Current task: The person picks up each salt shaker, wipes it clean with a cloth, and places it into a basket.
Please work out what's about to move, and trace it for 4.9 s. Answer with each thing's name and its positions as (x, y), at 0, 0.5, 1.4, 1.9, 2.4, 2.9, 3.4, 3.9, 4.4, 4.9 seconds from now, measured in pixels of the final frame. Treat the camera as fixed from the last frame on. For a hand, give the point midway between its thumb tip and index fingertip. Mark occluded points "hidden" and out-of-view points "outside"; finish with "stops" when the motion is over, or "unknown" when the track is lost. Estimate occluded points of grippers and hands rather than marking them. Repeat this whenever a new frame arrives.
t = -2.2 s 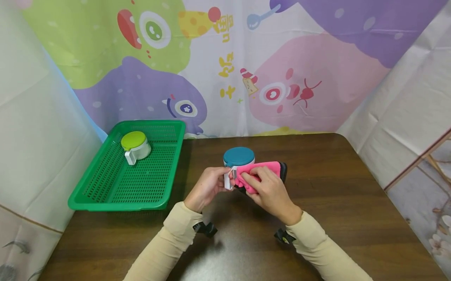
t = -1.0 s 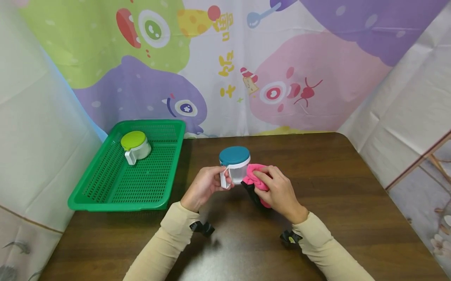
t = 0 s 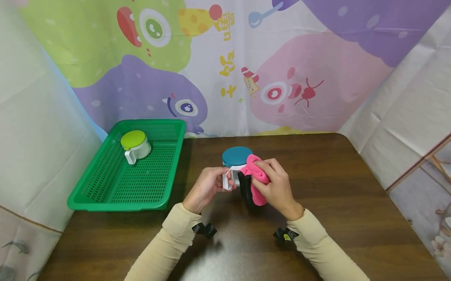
white salt shaker with blue lid: (236, 162) (236, 164) (236, 161) (235, 161) (234, 162) (234, 163) (235, 166) (236, 169) stops
pink and black cloth: (254, 179) (256, 182) (250, 182) (249, 182) (250, 182) (253, 182) (256, 183) (260, 185) stops
left hand: (227, 171) (225, 173) (226, 170) (226, 170) (225, 171) (224, 172) (223, 175) stops
right hand: (250, 169) (254, 164) (245, 172) (243, 174) (245, 172) (249, 168) (253, 165) stops

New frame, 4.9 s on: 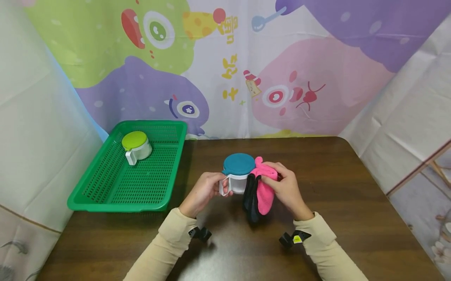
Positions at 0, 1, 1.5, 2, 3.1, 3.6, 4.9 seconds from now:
white salt shaker with blue lid: (239, 171) (239, 172) (241, 175) (243, 180) (242, 184) (248, 198) (261, 221)
pink and black cloth: (260, 188) (260, 190) (265, 189) (269, 189) (271, 192) (275, 194) (257, 188)
left hand: (223, 179) (224, 180) (223, 184) (221, 186) (218, 185) (221, 193) (232, 204)
right hand: (257, 169) (257, 169) (261, 168) (263, 168) (263, 172) (264, 177) (250, 185)

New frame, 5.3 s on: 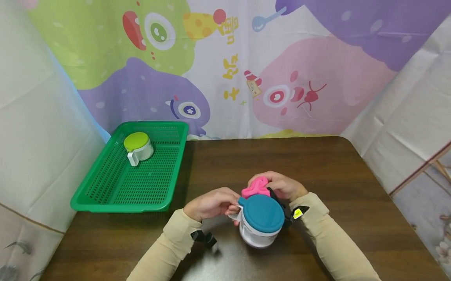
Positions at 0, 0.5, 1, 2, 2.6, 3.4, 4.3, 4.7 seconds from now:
white salt shaker with blue lid: (262, 220) (258, 214) (255, 207) (247, 185) (249, 195) (254, 208) (251, 203) (248, 195)
pink and black cloth: (259, 187) (263, 185) (269, 183) (274, 184) (275, 188) (257, 179) (250, 174) (257, 170)
left hand: (233, 203) (230, 199) (227, 194) (219, 180) (220, 186) (226, 193) (223, 189) (220, 185)
right hand: (252, 184) (256, 181) (260, 177) (264, 165) (260, 171) (250, 176) (245, 170) (250, 164)

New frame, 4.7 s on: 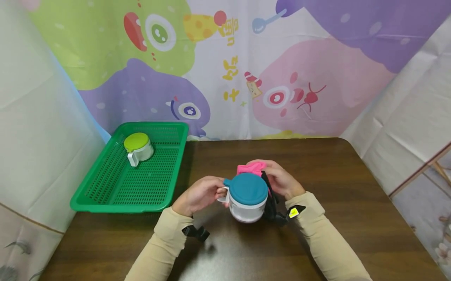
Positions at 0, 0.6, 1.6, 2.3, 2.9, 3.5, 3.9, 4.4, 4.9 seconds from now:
white salt shaker with blue lid: (248, 196) (245, 190) (243, 184) (243, 186) (240, 178) (242, 180) (242, 181) (241, 179) (239, 176)
pink and black cloth: (257, 171) (266, 174) (268, 178) (268, 181) (267, 185) (268, 185) (267, 185) (267, 186) (264, 187)
right hand: (250, 165) (256, 162) (259, 159) (260, 161) (262, 164) (261, 166) stops

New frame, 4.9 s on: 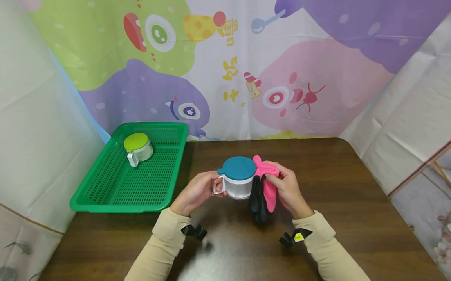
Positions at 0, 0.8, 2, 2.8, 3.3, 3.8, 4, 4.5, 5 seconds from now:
pink and black cloth: (264, 187) (262, 187) (258, 188) (263, 188) (267, 187) (273, 184) (274, 182) (268, 177) (261, 178)
left hand: (216, 178) (218, 176) (218, 177) (216, 179) (216, 179) (216, 180) (217, 182) (221, 184) (222, 185)
right hand: (259, 167) (258, 167) (255, 169) (258, 168) (258, 169) (261, 167) (262, 167) (256, 170) (252, 177)

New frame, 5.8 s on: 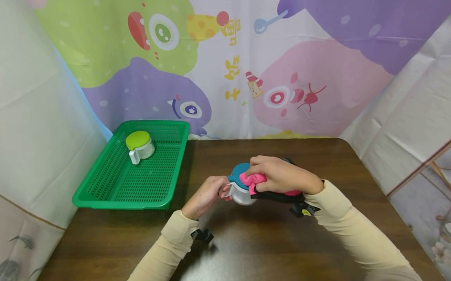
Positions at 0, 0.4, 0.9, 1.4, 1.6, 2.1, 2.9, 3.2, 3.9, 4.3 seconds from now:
white salt shaker with blue lid: (241, 186) (242, 191) (245, 195) (246, 193) (246, 192) (244, 189) (241, 187) (239, 185) (239, 189) (239, 193)
pink and black cloth: (256, 183) (254, 184) (253, 181) (256, 177) (258, 175) (263, 175) (263, 178) (260, 180) (254, 186) (251, 186)
right hand: (246, 182) (242, 182) (242, 178) (244, 173) (247, 172) (252, 172) (253, 176) (251, 178) (245, 184) (241, 183)

